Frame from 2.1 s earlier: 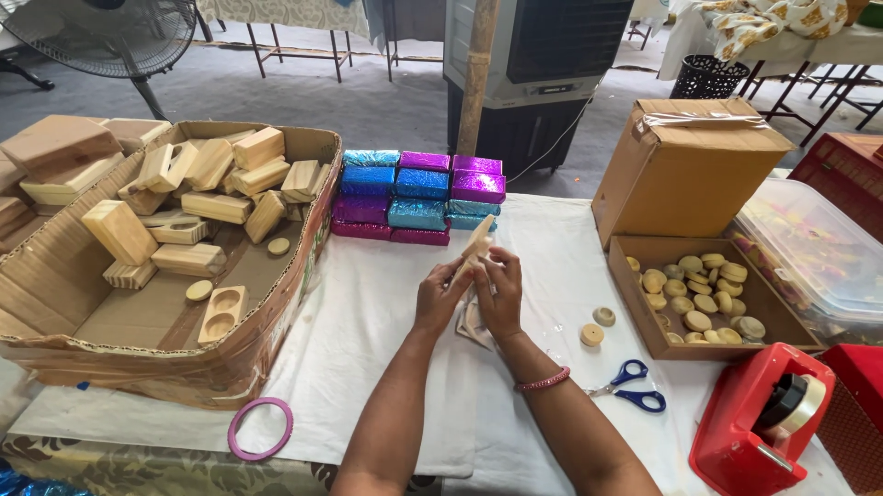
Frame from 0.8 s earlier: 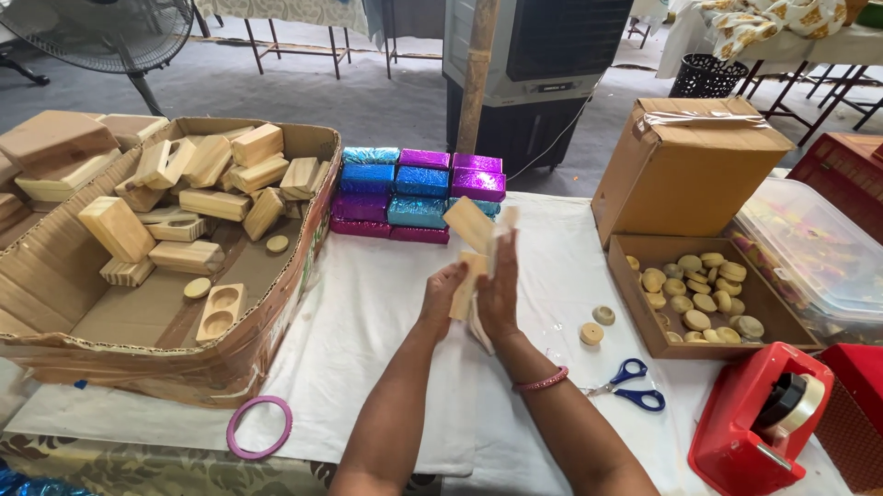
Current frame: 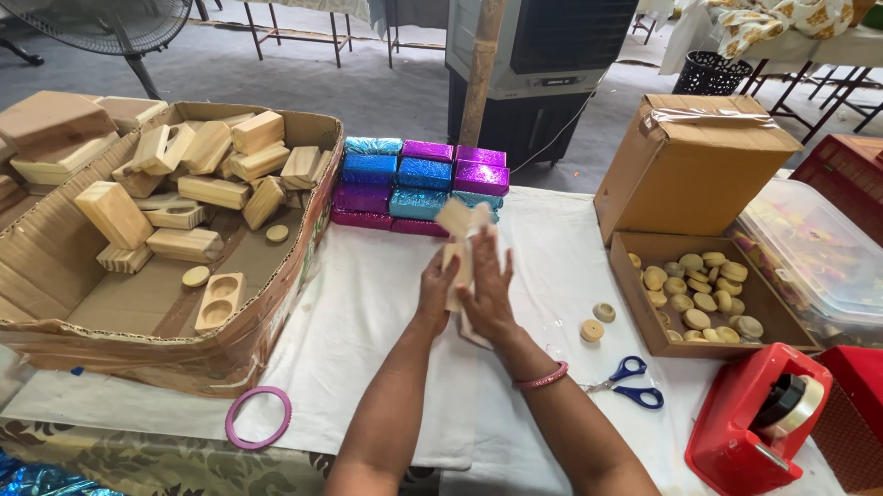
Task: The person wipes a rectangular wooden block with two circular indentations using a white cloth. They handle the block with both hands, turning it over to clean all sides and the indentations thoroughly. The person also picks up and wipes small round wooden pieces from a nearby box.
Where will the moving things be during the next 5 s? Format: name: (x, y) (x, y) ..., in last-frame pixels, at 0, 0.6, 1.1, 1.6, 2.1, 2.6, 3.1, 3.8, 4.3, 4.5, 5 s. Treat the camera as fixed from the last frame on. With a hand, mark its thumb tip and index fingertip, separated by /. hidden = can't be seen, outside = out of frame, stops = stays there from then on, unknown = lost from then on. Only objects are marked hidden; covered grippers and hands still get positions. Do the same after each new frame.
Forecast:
wooden block with two round indentations and swivel lid: (455, 254) (454, 250) (417, 241) (463, 254) (465, 250) (464, 257) stops
white wiping cloth: (470, 325) (465, 327) (453, 313) (464, 323) (460, 325) (471, 316) (468, 327) (472, 328) (473, 332) (470, 330) (472, 324)
left hand: (459, 257)/(462, 240) (437, 256)/(452, 239) (426, 252)/(405, 243) (454, 261)/(458, 242) (453, 255)/(461, 248) (450, 253)/(465, 249) (454, 255)/(466, 252) (452, 254)/(457, 247) (451, 257)/(458, 255) stops
right hand: (460, 284)/(479, 234) (449, 289)/(467, 239) (447, 283)/(447, 272) (470, 263)/(467, 252) (472, 264)/(471, 251) (481, 275)/(469, 263) (464, 275)/(461, 258) (467, 273)/(465, 254) (468, 275)/(463, 259) (470, 270)/(469, 260) (465, 271)/(461, 257)

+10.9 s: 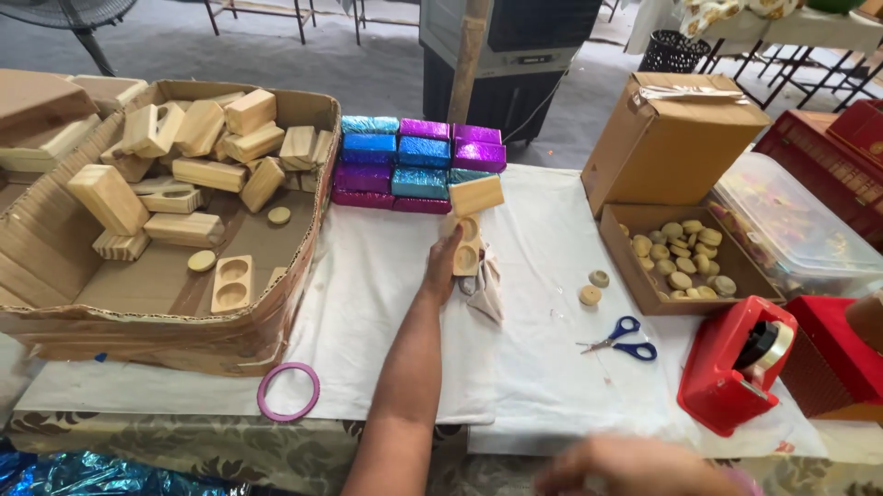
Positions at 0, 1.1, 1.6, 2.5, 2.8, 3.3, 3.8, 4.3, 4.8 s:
white wiping cloth: (484, 292) (473, 303) (484, 281) (481, 303) (482, 294) (483, 294) (471, 298) (483, 291) (488, 272)
left hand: (457, 228)/(473, 233) (435, 228)/(460, 229) (452, 229)/(469, 228) (466, 246)/(477, 242) (467, 247)/(477, 244) (466, 238)/(480, 238) (444, 226)/(466, 225) (465, 234)/(481, 233) (457, 230)/(470, 228)

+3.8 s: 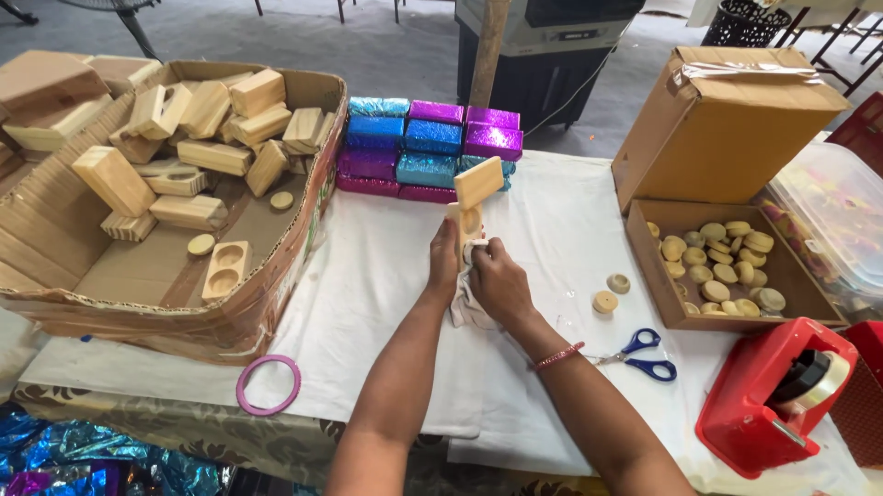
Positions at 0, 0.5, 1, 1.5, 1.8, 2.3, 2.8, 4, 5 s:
wooden block with two round indentations and swivel lid: (469, 214) (484, 230) (475, 219) (460, 231) stops
white wiping cloth: (468, 296) (480, 289) (485, 270) (543, 237) (563, 220) (589, 215) (511, 234) (511, 275) (575, 282)
tan round wooden piece: (604, 302) (604, 302) (604, 302) (604, 302) (604, 302) hidden hidden (433, 225) hidden
left hand: (445, 217)/(470, 216) (469, 226)/(488, 224) (459, 221)/(476, 219) (456, 226)/(436, 217) (522, 253)/(526, 240) (557, 249)/(550, 235) (492, 224)/(500, 211) (454, 219)/(440, 215) (451, 228)/(452, 220)
right hand: (475, 265)/(475, 255) (496, 255)/(487, 243) (491, 256)/(490, 237) (557, 231)/(549, 224) (565, 228)/(559, 219) (571, 224)/(567, 214) (511, 244)/(507, 225) (512, 246)/(507, 233) (573, 259)/(580, 241)

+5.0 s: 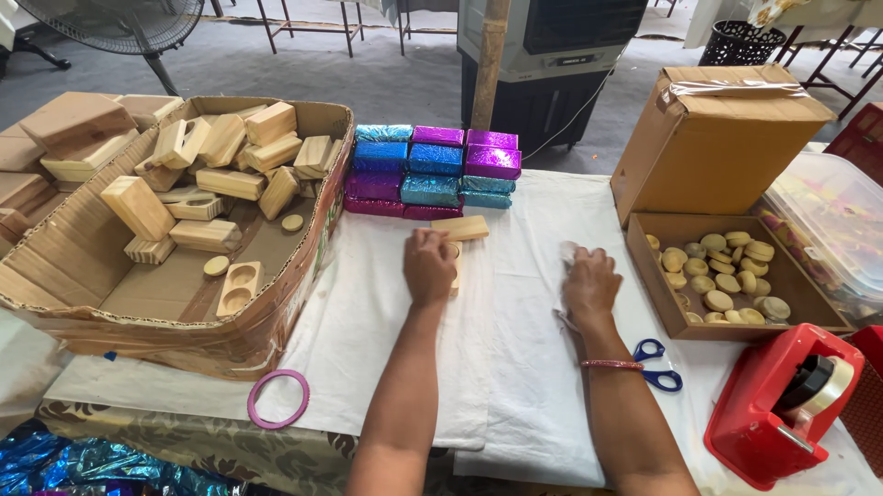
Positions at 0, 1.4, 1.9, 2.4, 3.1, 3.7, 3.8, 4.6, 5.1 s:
wooden block with two round indentations and swivel lid: (454, 252) (454, 252) (461, 265) (457, 261) (465, 262) (490, 243) (488, 240) (477, 222) (447, 246)
white wiping cloth: (567, 296) (506, 299) (499, 297) stops
tan round wooden piece: hidden (446, 228) (458, 253) (458, 253) (468, 254) hidden hidden hidden hidden
left hand: (448, 247)/(449, 240) (427, 228)/(438, 226) (443, 237)/(439, 228) (436, 229)/(429, 213) (488, 265)/(459, 224) (490, 271)/(478, 211) (491, 268)/(476, 209) (489, 256)/(483, 229) (510, 266)/(524, 246)
right hand: (570, 274)/(576, 257) (509, 275)/(515, 264) (499, 232)/(501, 221) (496, 237)/(497, 236) (501, 240)/(503, 239) (480, 264)/(489, 257) (480, 260)/(489, 249) (693, 257)/(715, 252) (679, 239)/(689, 236)

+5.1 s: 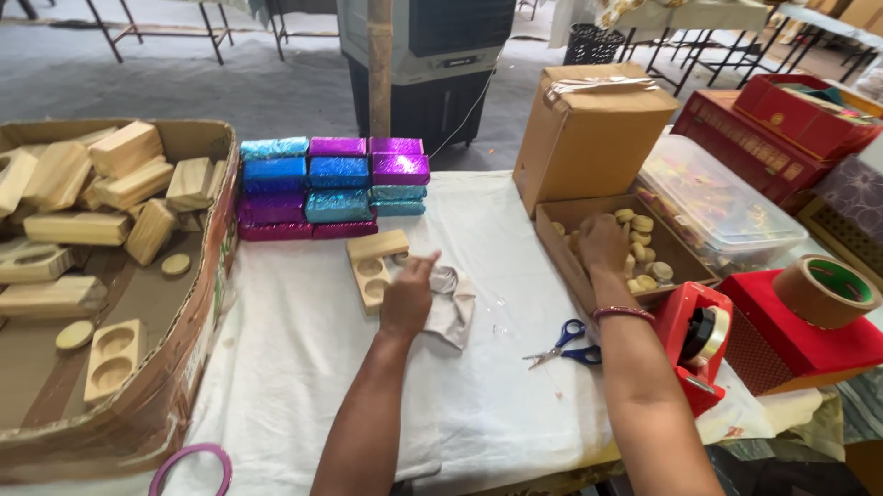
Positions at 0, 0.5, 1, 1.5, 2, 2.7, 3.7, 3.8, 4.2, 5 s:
white wiping cloth: (450, 309) (450, 309) (432, 331) (428, 311) (405, 320) (414, 325) (412, 328) (404, 332) (407, 321) (407, 325)
pale yellow round wooden piece: hidden (396, 252) (371, 252) (404, 258) (412, 259) (419, 265) (416, 270) hidden hidden hidden
left hand: (428, 277)/(439, 254) (394, 250)/(388, 240) (365, 253)/(360, 242) (391, 252)/(388, 233) (408, 258)/(412, 240) (419, 260)/(417, 247) (405, 257)/(412, 257) (406, 257)/(411, 254) (405, 259)/(414, 246) (401, 255)/(405, 245)
right hand: (577, 226)/(585, 222) (406, 267)/(405, 236) (390, 281)/(406, 258) (441, 281)/(431, 260) (429, 282)/(423, 262) (438, 272)/(426, 247) (420, 280)/(418, 257) (417, 281)/(414, 256) stops

